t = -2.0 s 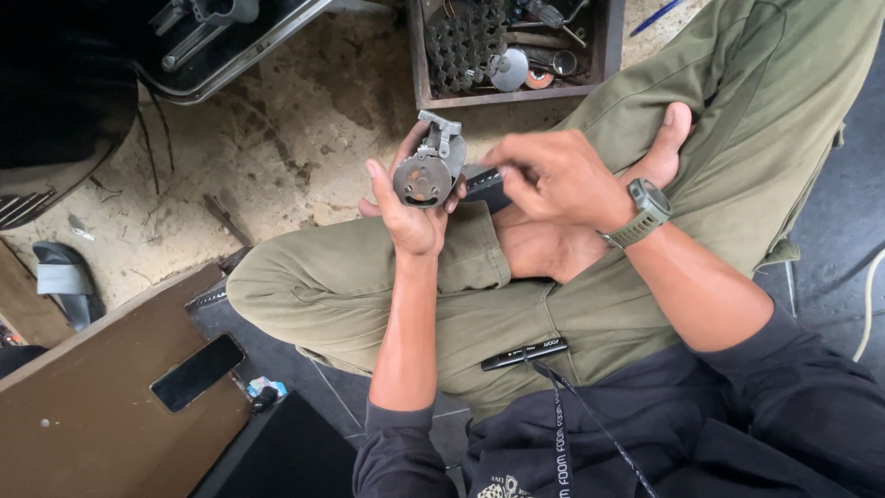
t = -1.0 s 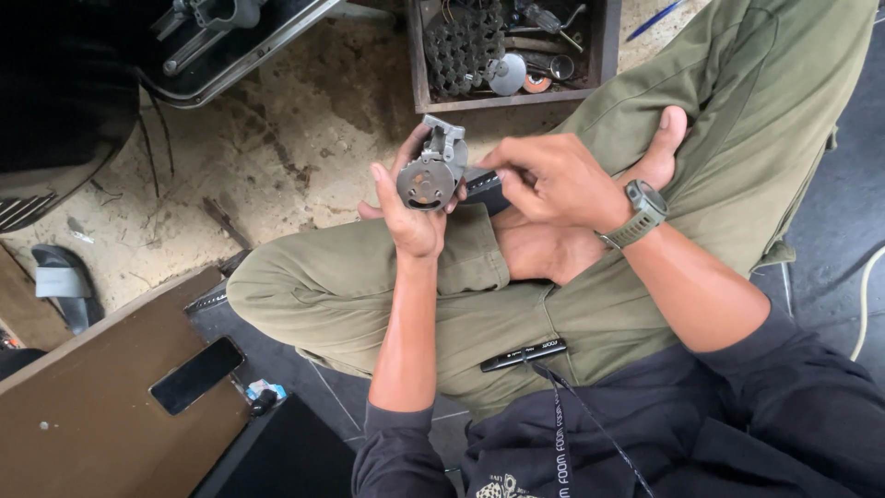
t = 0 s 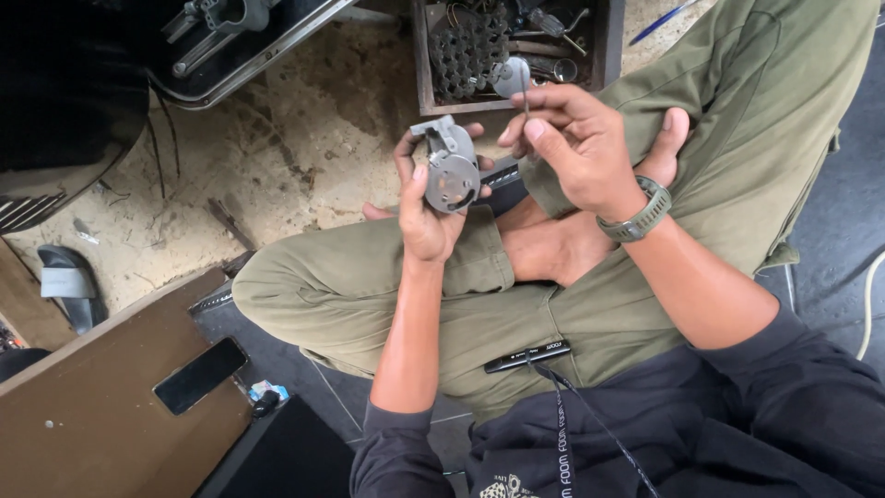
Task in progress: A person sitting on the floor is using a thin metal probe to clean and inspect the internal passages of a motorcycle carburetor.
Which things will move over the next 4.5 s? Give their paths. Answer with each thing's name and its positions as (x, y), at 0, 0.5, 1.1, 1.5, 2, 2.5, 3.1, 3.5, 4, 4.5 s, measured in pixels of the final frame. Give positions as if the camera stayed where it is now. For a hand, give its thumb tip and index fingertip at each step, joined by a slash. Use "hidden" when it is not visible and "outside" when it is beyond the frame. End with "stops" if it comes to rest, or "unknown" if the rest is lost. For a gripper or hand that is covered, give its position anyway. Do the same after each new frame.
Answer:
thin metal probe: (526, 105) (542, 128) (527, 150) (517, 161) (521, 162) (525, 154) (532, 162) (528, 154) (526, 155) (533, 160)
left hand: (424, 167)/(421, 125) (440, 177)/(452, 125) (431, 162)/(451, 127) (427, 159)/(443, 124) (432, 160)/(444, 120) (426, 158)/(435, 116) (434, 169)/(435, 115) (433, 169)/(435, 111) (435, 169)/(441, 115) (436, 167)/(447, 113)
right hand: (530, 130)/(520, 99) (532, 143)/(549, 121) (516, 154)/(534, 144) (506, 163)/(520, 158) (510, 157)/(522, 157) (505, 148)/(505, 151) (510, 155)/(505, 155) (511, 152)/(508, 152) (514, 153)/(508, 151) (510, 158)/(502, 156)

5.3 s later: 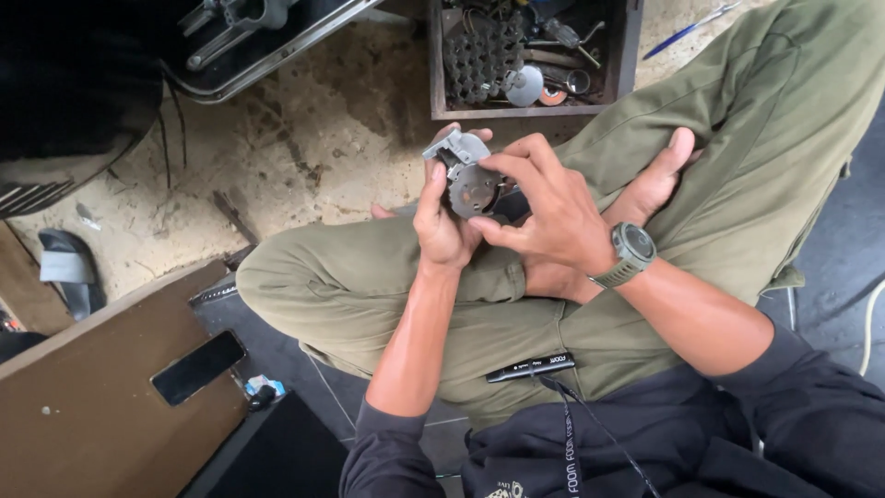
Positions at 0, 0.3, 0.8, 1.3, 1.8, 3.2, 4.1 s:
thin metal probe: (506, 181) (505, 183) (506, 188) (517, 168) (532, 143) (517, 166) (518, 162)
left hand: (436, 171)/(448, 127) (436, 169)/(447, 129) (445, 181)/(450, 129) (438, 174)/(441, 129) (422, 176)/(427, 131) (420, 180)/(420, 136) (442, 190)/(438, 130)
right hand: (474, 219)/(485, 160) (476, 220)/(483, 162) (471, 227)/(479, 163) (559, 173)/(516, 162) (534, 140)/(530, 117) (509, 160)/(491, 147) (500, 156)/(502, 144)

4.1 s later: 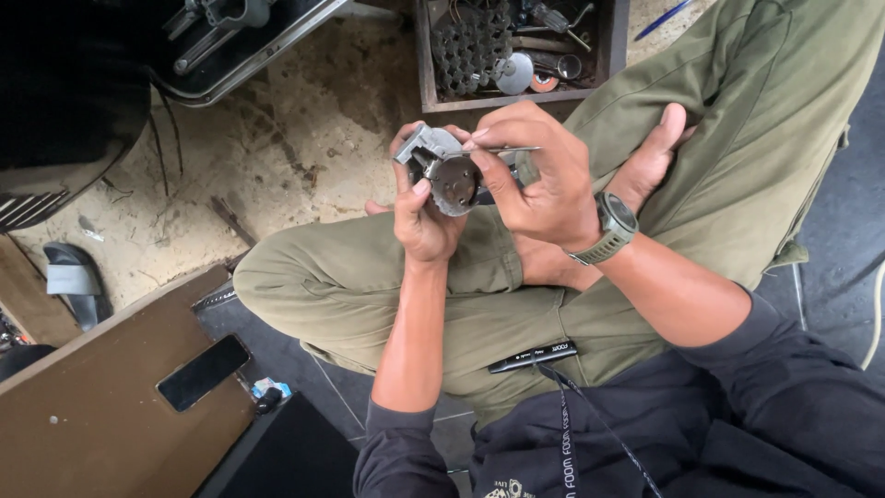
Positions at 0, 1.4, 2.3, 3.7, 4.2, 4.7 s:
grey metal carburetor with round plate: (441, 169) (435, 178) (417, 172) (419, 176) (436, 172) (442, 175)
thin metal probe: (494, 151) (513, 169) (444, 180) (449, 179) (550, 138) (496, 156)
left hand: (424, 183)/(418, 122) (401, 176)/(412, 128) (386, 181)/(401, 127) (385, 183)/(401, 133) (409, 174)/(411, 123) (413, 176)/(414, 124)
right hand: (475, 145)/(476, 133) (489, 166)/(491, 154) (422, 214)/(422, 155) (422, 215)/(427, 161) (534, 132)/(502, 115) (487, 146)/(470, 121)

